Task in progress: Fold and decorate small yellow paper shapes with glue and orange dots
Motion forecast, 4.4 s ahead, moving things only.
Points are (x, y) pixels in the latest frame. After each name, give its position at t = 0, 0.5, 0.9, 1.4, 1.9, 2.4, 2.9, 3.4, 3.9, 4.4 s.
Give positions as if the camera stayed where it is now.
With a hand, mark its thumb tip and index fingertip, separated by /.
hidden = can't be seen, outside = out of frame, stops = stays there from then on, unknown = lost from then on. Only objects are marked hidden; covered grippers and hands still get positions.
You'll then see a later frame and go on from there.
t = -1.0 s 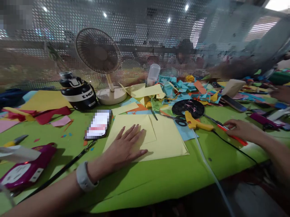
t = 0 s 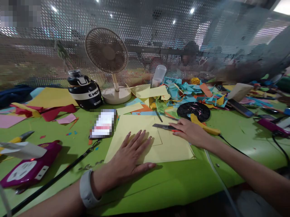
red utility knife: (169, 128) (176, 140) (174, 144) (172, 145) (171, 147) (172, 142) (166, 141) (163, 143) (160, 145) (160, 146)
right hand: (174, 132)/(169, 125) (179, 142)/(171, 134) (178, 146)/(170, 137) (176, 147)/(169, 139) (174, 149)/(167, 141) (176, 144)/(170, 137) (169, 144)/(163, 136) (168, 146)/(161, 138) (165, 147)/(158, 140) (166, 148)/(159, 140)

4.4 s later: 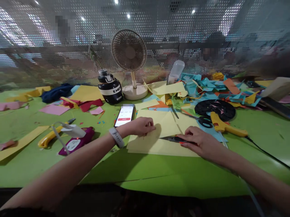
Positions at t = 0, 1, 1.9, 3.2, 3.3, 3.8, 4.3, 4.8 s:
red utility knife: (178, 139) (179, 139) (171, 139) (259, 125) (272, 125) (272, 136) stops
folded pale yellow paper sheet: (159, 121) (160, 121) (158, 120) (171, 117) (171, 117) (171, 117) (171, 122) (183, 118)
pale yellow paper strip: hidden hidden (160, 130) (162, 129) (164, 129) (161, 101) (163, 103) (163, 103)
left hand: (156, 128)/(151, 128) (156, 133)/(151, 131) (155, 134)/(151, 132) (154, 137)/(151, 129) (154, 134)/(150, 130) (159, 105)/(154, 104) (167, 118)/(161, 116) (162, 112)/(162, 118)
right hand: (182, 143)/(175, 135) (184, 143)/(177, 136) (173, 143)/(167, 136) (249, 127)/(241, 123) (256, 125)/(251, 125) (226, 120)/(221, 116) (171, 125)/(170, 117) (172, 119)/(169, 108)

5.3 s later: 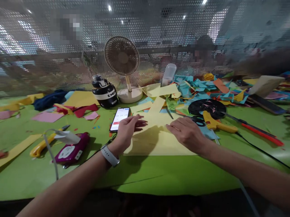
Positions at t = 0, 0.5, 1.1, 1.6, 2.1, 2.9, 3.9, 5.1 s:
folded pale yellow paper sheet: (155, 120) (160, 134) (163, 135) (156, 138) (162, 137) (171, 137) (173, 137) (174, 138)
left hand: (140, 115)/(143, 117) (157, 137)/(157, 137) (153, 132)/(149, 134) (143, 129)/(137, 131) (168, 160)/(165, 132) (173, 158)/(171, 131) (175, 160)/(167, 132) (175, 159)/(167, 133)
right hand: (171, 127)/(166, 127) (167, 135)/(165, 136) (167, 133)/(168, 134) (167, 133)/(168, 134) (168, 133)/(169, 134) (175, 132)/(176, 134) (178, 133)/(179, 134) (171, 147)/(171, 130)

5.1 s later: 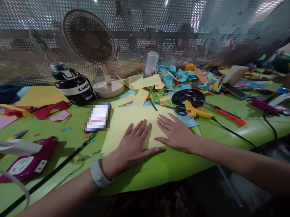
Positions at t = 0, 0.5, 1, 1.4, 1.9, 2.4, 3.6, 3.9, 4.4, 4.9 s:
folded pale yellow paper sheet: (153, 131) (154, 131) (145, 132) (141, 132) (138, 133) (144, 133) (141, 132) (145, 132) (143, 132) (142, 127)
left hand: (160, 151)/(151, 125) (159, 151)/(152, 124) (152, 151)/(141, 125) (138, 154)/(128, 126) (138, 156)/(129, 125) (138, 156)/(128, 127) (138, 130)/(128, 128) (150, 129)/(140, 134) (137, 132)/(128, 137) (128, 118)/(114, 124)
right hand: (155, 139)/(156, 123) (160, 133)/(157, 119) (152, 140)/(150, 125) (155, 139)/(153, 125) (137, 129)/(146, 132) (157, 130)/(170, 129) (147, 131)/(158, 128) (146, 132)/(157, 128) (148, 131)/(160, 128) (155, 127)/(156, 125)

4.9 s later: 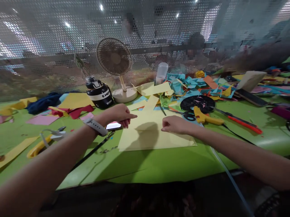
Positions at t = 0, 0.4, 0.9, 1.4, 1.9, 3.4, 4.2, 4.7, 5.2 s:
folded pale yellow paper sheet: (152, 129) (154, 119) (150, 115) (155, 128) (157, 130) (157, 132) (157, 133) (161, 134) (163, 134)
left hand: (140, 120)/(129, 124) (154, 110)/(151, 119) (147, 111)/(146, 115) (151, 133)/(151, 129) (150, 131)/(150, 131) (149, 134)/(148, 136) (152, 133)/(153, 128) (169, 150)/(159, 127) (168, 149)/(160, 127)
right hand: (163, 130)/(164, 129) (156, 120)/(158, 121) (155, 121)/(155, 120) (164, 126)/(162, 128) (168, 130)/(165, 131) (164, 132)/(163, 133) stops

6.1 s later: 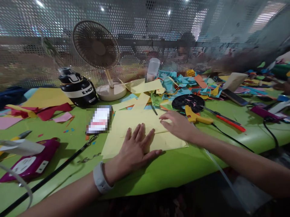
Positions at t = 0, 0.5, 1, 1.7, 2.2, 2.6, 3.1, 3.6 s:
folded pale yellow paper sheet: (155, 135) (151, 135) (146, 137) (143, 135) (145, 137) (151, 137) (149, 136) (151, 136)
left hand: (160, 153)/(153, 131) (157, 152)/(150, 129) (150, 156)/(138, 129) (147, 159)/(141, 131) (147, 158)/(141, 131) (146, 158)/(141, 131) (147, 158)/(140, 132) (152, 134)/(140, 140)
right hand: (160, 124)/(158, 122) (150, 152)/(151, 129) (154, 154)/(154, 129) (141, 133)/(149, 134) (144, 138)/(155, 138) (167, 136)/(180, 135) (154, 134)/(155, 132) (154, 135)/(155, 132)

